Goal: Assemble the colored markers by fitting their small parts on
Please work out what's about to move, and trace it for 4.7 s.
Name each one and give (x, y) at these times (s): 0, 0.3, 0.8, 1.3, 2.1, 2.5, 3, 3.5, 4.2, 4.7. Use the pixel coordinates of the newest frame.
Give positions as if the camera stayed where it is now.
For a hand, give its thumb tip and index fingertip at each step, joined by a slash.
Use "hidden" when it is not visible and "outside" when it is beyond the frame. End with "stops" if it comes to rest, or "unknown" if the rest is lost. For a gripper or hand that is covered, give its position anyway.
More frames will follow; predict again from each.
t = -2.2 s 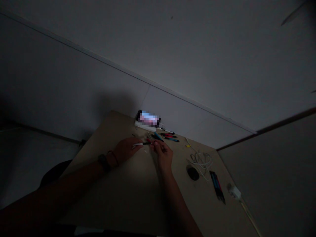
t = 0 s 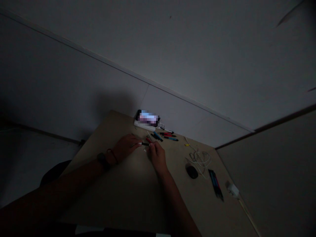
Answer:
white marker with black grip: (144, 144) (145, 144) (143, 143) (144, 145) (145, 146) (143, 144) (144, 145) (144, 145) (144, 144) (176, 143)
right hand: (151, 143)/(148, 149) (152, 143)/(147, 147) (149, 145)/(149, 147) (150, 143)/(149, 153) (150, 143)/(147, 151) (150, 144)/(149, 150) (150, 144)/(149, 154) (147, 144)/(149, 154) (146, 145)/(147, 149) (175, 140)/(174, 139)

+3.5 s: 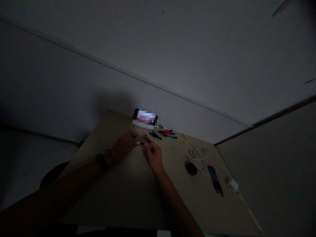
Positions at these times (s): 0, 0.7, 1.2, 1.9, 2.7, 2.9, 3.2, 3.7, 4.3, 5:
white marker with black grip: (142, 144) (142, 143) (174, 141) (173, 138) stops
left hand: (139, 144)/(141, 143) (139, 144)/(141, 143) (137, 141)/(139, 138) (138, 146)/(138, 147) (137, 147)/(138, 149) (137, 149)/(137, 152) (137, 154)/(138, 155) (139, 170)/(139, 167) (138, 163)/(144, 155) (137, 156)/(138, 153)
right hand: (145, 143)/(148, 152) (144, 144)/(145, 148) (173, 137)/(172, 137) (167, 140)/(168, 137) (160, 148)/(157, 149) (163, 160)/(164, 154) (158, 165)/(164, 156) (124, 187)/(133, 161) (115, 180)/(125, 155) (113, 178)/(129, 152)

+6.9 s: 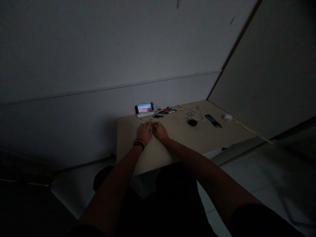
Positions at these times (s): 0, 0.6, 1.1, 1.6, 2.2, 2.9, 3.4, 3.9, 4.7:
red marker barrel: (152, 125) (149, 120) (142, 118) (143, 119) stops
left hand: (149, 131)/(150, 122) (150, 123)/(154, 120) (146, 121)/(147, 120) (138, 118)/(144, 124) (138, 117)/(145, 125) (148, 121)/(148, 120) (150, 123)/(149, 120) stops
right hand: (154, 129)/(150, 126) (151, 124)/(151, 124) (151, 124)/(152, 127) (157, 116)/(158, 120) (159, 115)/(160, 118) (160, 114)/(161, 118) (158, 118)/(158, 119) (156, 122)/(154, 119) (157, 121)/(154, 119)

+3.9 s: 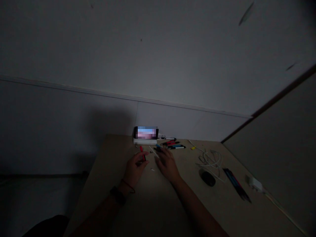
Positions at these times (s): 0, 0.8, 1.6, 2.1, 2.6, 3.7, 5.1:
dark marker barrel: (157, 151) (157, 151) (161, 153) (157, 154) (150, 159) (153, 159) (169, 158)
left hand: (147, 162)/(148, 154) (147, 162)/(148, 154) (145, 161)/(148, 158) (143, 160)/(144, 157) (142, 157)/(143, 162) (141, 161)/(143, 162) (143, 155)/(146, 155)
right hand: (157, 159)/(155, 153) (158, 158)/(155, 153) (163, 155)/(160, 157) (162, 156)/(160, 156) (154, 160)/(152, 161) (157, 158)/(155, 164) (165, 154)/(166, 155)

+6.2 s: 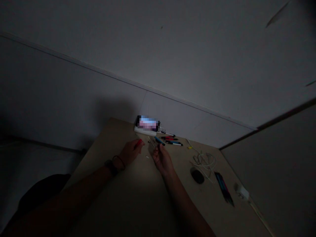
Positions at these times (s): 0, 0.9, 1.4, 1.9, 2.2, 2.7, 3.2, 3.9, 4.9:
red marker barrel: (139, 144) (133, 139) (134, 140) (130, 136) (125, 135) (134, 141) (133, 144) (135, 145) (137, 141)
dark marker barrel: (159, 149) (158, 148) (165, 148) (166, 146) (164, 147) (165, 146) hidden hidden hidden
left hand: (143, 143)/(141, 151) (135, 136)/(142, 143) (139, 139)/(140, 145) (134, 134)/(135, 139) (130, 132)/(129, 138) (135, 144)/(138, 141) (133, 144)/(135, 140) (133, 145)/(136, 143) (141, 143)/(141, 141)
right hand: (159, 145)/(158, 146) (160, 145)/(160, 146) (167, 144)/(168, 145) (168, 144)/(167, 142) (165, 144)/(166, 144) (162, 146)/(160, 145) (155, 149)/(155, 146) (155, 149)/(154, 150) (158, 149)/(157, 150)

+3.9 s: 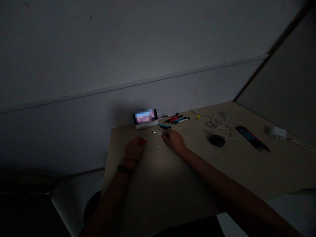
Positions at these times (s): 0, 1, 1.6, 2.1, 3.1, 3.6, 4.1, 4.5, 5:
red marker barrel: (143, 142) (142, 138) (142, 137) (144, 139) (150, 141) (153, 145) (144, 138) (140, 136) (143, 139)
thin white ink refill: (157, 132) (157, 133) (153, 136) (155, 137) (163, 131) (163, 133) (165, 134) stops
left hand: (142, 142)/(143, 140) (146, 138)/(146, 136) (147, 138)/(148, 139) (149, 139)/(148, 142) (154, 143)/(156, 146) (158, 146)/(158, 150) (150, 139)/(152, 141) (147, 137)/(148, 134) (151, 140)/(151, 139)
right hand: (163, 136)/(163, 137) (166, 135)/(166, 135) (161, 138)/(160, 139) (161, 135)/(161, 136) (166, 127)/(164, 130) (162, 131)/(164, 136) unknown

